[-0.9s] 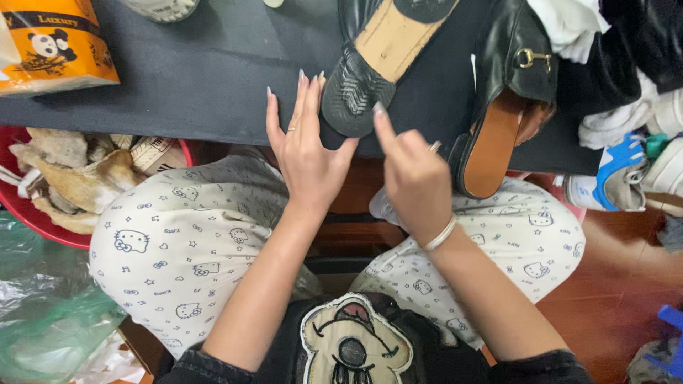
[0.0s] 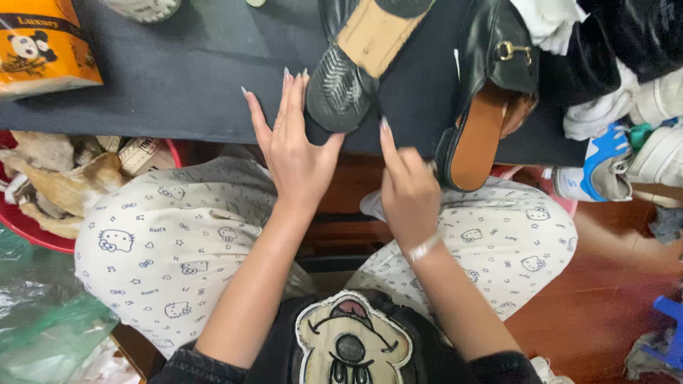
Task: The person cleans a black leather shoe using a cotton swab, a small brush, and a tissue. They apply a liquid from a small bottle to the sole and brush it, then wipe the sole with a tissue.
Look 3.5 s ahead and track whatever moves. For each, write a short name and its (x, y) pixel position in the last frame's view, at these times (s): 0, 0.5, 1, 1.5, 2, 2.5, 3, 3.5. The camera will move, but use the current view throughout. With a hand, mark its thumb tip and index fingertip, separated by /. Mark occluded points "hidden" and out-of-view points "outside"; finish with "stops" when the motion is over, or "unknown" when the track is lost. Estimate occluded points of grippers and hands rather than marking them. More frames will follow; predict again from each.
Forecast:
small black brush: (378, 107) (367, 129) (374, 90) (360, 121) (355, 113) (339, 121) (356, 129) (362, 98)
left hand: (342, 126)/(297, 74) (345, 122)/(297, 73) (342, 121)/(299, 73) (347, 125)/(296, 72) (347, 123)/(270, 65) (339, 130)/(266, 63) (351, 125)/(264, 62) (351, 125)/(277, 66)
right hand: (391, 171)/(382, 133) (384, 177)/(379, 138) (381, 154)/(379, 119) (380, 166)/(364, 125) (376, 176)/(357, 140) (371, 181)/(349, 140) (382, 178)/(359, 144) (389, 161)/(370, 126)

